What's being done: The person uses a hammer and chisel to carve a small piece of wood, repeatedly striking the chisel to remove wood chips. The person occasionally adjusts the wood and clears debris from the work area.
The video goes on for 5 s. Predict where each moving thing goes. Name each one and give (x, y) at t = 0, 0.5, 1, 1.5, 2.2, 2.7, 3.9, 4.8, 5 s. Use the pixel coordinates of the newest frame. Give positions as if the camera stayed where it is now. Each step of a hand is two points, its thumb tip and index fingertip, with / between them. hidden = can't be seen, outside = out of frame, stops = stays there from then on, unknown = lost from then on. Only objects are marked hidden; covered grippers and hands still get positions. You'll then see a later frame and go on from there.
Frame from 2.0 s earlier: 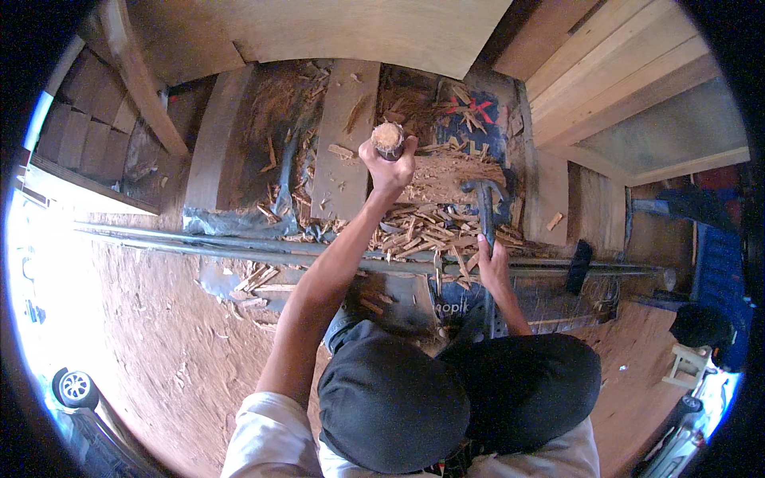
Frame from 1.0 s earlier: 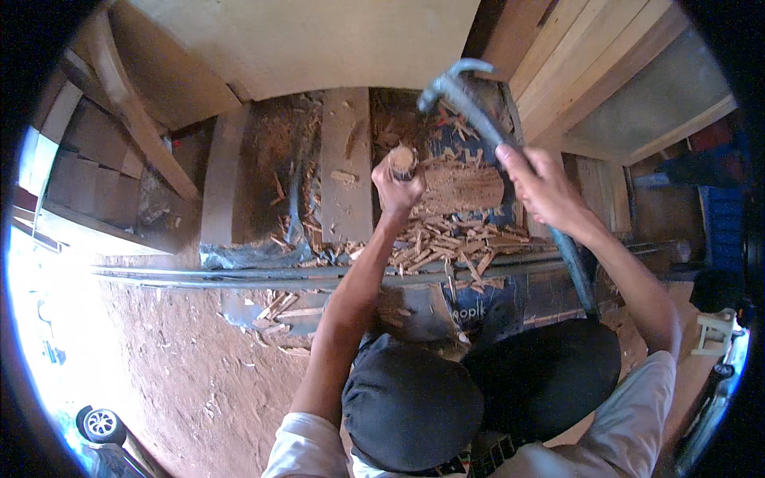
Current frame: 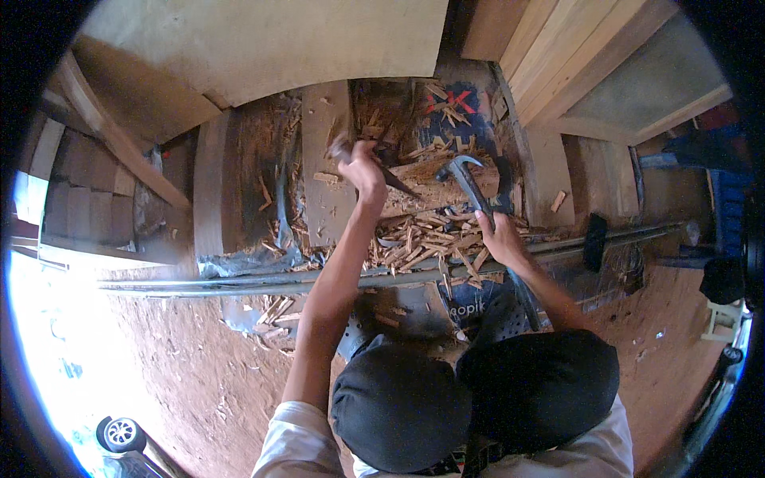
claw hammer with blue handle: (480, 206) (478, 205) (473, 204) (474, 207) (474, 207) (474, 204) (483, 163) (474, 208) (472, 207)
wooden-handled chisel: (368, 165) (373, 175) (387, 172) (380, 167) (376, 166) (369, 147) (393, 150) (354, 178) (360, 173)
left hand: (367, 139)/(361, 146) (389, 157)/(363, 158) (402, 160)/(377, 156) (398, 156)/(377, 154) (394, 154)/(371, 152) (378, 129)/(374, 132) (406, 145)/(398, 145) (338, 154)/(334, 159) (365, 152)/(357, 155)
right hand: (477, 214)/(483, 222) (475, 216)/(481, 225) (473, 215)/(476, 219) (473, 218)/(476, 223) (472, 218)/(476, 224) (471, 219)/(473, 226) (481, 179)/(494, 199) (469, 221)/(477, 229) (469, 220)/(476, 229)

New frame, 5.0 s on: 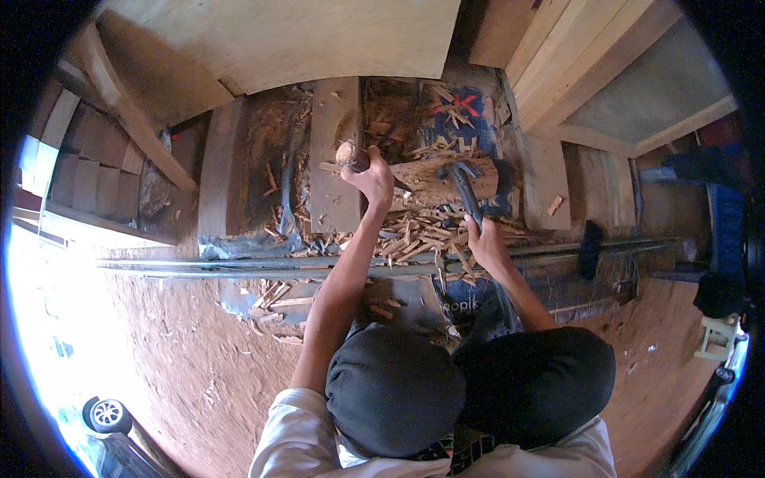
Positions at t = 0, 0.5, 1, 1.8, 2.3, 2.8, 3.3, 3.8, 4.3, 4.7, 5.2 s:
claw hammer with blue handle: (471, 206) (470, 206) (470, 205) (502, 183) (485, 165) (478, 199) (475, 204) (475, 202) (481, 207) (540, 180) (497, 159)
wooden-handled chisel: (365, 165) (364, 162) (370, 162) (407, 153) (411, 155) (417, 130) (369, 149) (377, 153) (412, 152) (407, 146) (409, 135)
left hand: (371, 145)/(363, 147) (372, 142)/(356, 147) (382, 144)/(365, 150) (422, 147)/(415, 144) (423, 148)/(417, 143) (426, 129)/(414, 133) (372, 126)/(363, 132) (388, 144)/(376, 146) (426, 148)/(418, 141) (422, 144)/(413, 138) (423, 135)/(414, 132)
right hand: (466, 218)/(473, 228) (464, 219)/(471, 228) (466, 219)/(470, 223) (506, 190)/(504, 213) (498, 167)/(504, 188) (477, 211)/(483, 221) (473, 217)/(478, 223) (474, 215)/(476, 220) (481, 214)/(480, 232) (541, 197)/(530, 220) (500, 170)/(512, 196)

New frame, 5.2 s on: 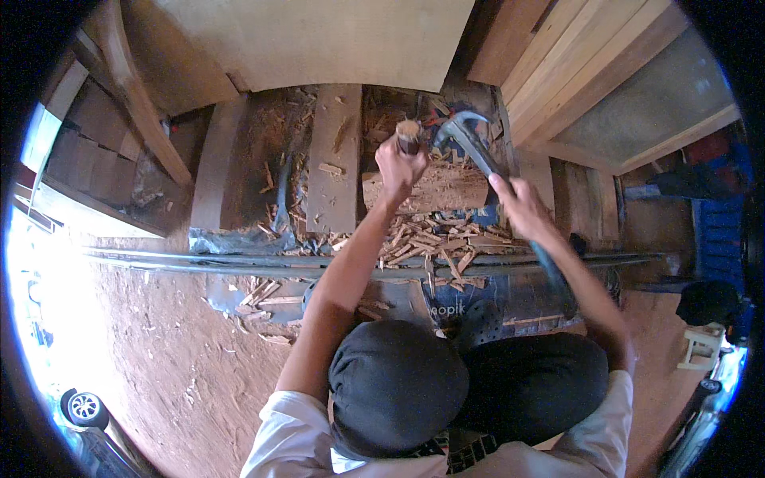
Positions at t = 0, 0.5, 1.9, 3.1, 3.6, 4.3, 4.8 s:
claw hammer with blue handle: (490, 168) (474, 218) (472, 219) (471, 220) (471, 220) (505, 195) (492, 171)
wooden-handled chisel: (408, 142) (403, 140) (396, 140) (407, 154) (397, 151) (414, 149) (421, 153)
left hand: (421, 143)/(412, 140) (412, 128)/(402, 132) (421, 128)/(413, 141) (430, 148)/(417, 160) (417, 142)/(400, 143) (433, 146)/(427, 152) (440, 152)/(435, 152)
right hand: (493, 179)/(502, 204) (473, 231)/(478, 239) (471, 232)/(475, 243) (470, 233)/(474, 243) (471, 233)/(474, 244) (506, 204)/(504, 222) (489, 179)/(502, 194)

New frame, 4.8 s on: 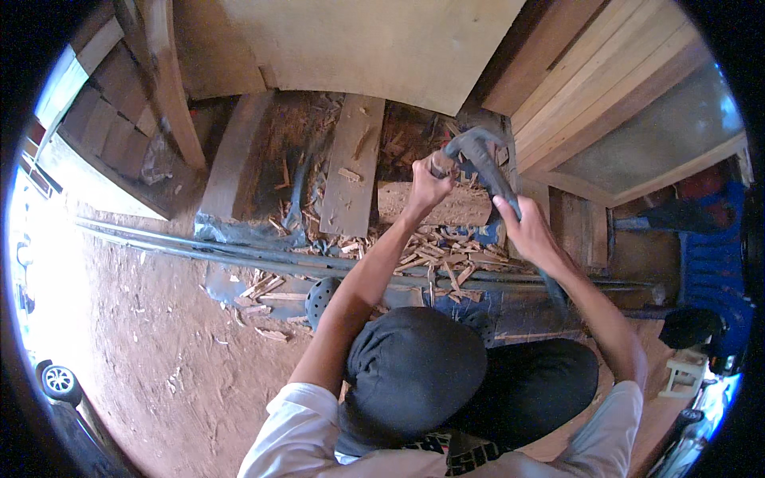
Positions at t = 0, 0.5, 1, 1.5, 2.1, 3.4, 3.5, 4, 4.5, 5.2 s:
claw hammer with blue handle: (502, 191) (581, 134) (585, 137) (561, 142) (564, 146) (597, 163) (636, 153) (521, 197) (484, 220) (513, 206)
wooden-handled chisel: (438, 170) (439, 164) (438, 167) (443, 171) (454, 170) (455, 171) (455, 172) (448, 162) (436, 146) (425, 164)
left hand: (454, 171)/(450, 171) (453, 167)/(451, 166) (453, 170)/(449, 167) (456, 173)/(452, 171) (459, 178)/(459, 166) (461, 181)/(458, 172) (461, 181)/(458, 172) (459, 172)/(459, 166) (453, 154)/(449, 154) (440, 165)/(436, 164)
right hand: (500, 197)/(508, 213) (567, 151)/(559, 181) (584, 148)/(573, 179) (564, 158)/(563, 186) (568, 168)/(566, 191) (597, 175)/(585, 198) (636, 160)/(614, 176) (521, 203)/(524, 230) (481, 226)/(489, 240) (503, 216)/(492, 235)

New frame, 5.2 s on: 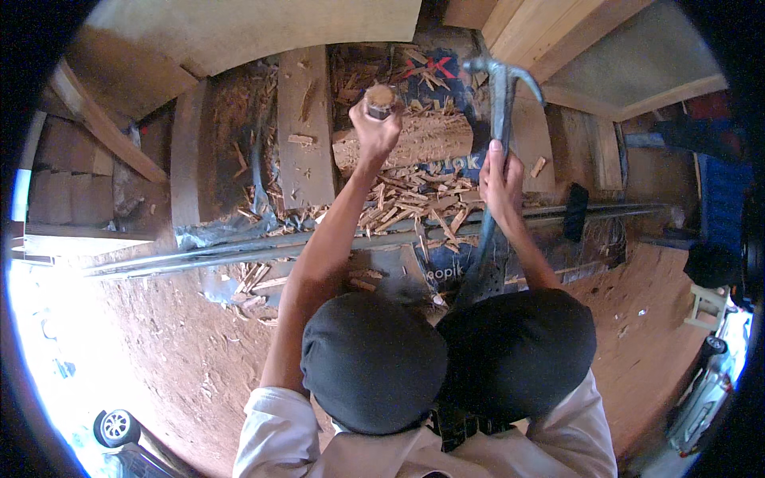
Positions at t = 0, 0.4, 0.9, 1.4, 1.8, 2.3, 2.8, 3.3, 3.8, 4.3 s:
claw hammer with blue handle: (500, 134) (439, 161) stops
wooden-handled chisel: (379, 106) (330, 160) (314, 174) (345, 130) (348, 135) (329, 142) (321, 155) (320, 156) stops
left hand: (397, 102)/(393, 103) (328, 133)/(321, 144) (304, 148)/(298, 162) (367, 113)/(350, 114) (370, 119)/(352, 117) (342, 118)/(330, 126) (319, 131)/(307, 140) (318, 134)/(307, 142) (312, 135)/(290, 150) (305, 136)/(290, 151)
right hand: (489, 149)/(481, 171) (435, 173)/(444, 183) stops

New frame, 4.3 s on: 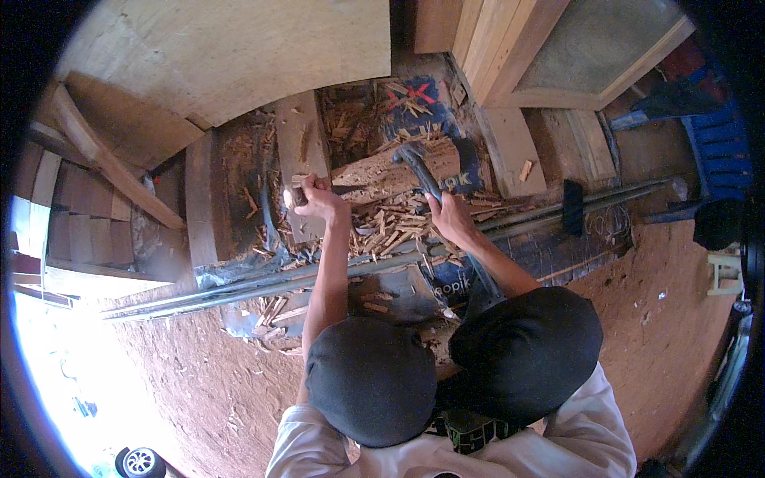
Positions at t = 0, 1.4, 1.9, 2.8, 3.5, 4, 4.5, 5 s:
wooden-handled chisel: (318, 194) (321, 188) (322, 178) (345, 139) (340, 161) (345, 148) (338, 141) (349, 150)
left hand: (306, 175)/(294, 190) (310, 170)/(297, 182) (311, 156)/(300, 165) (355, 121)/(353, 124) (345, 142)/(341, 145) (342, 117)/(342, 121) (345, 127)/(341, 128) (341, 119)/(338, 123)

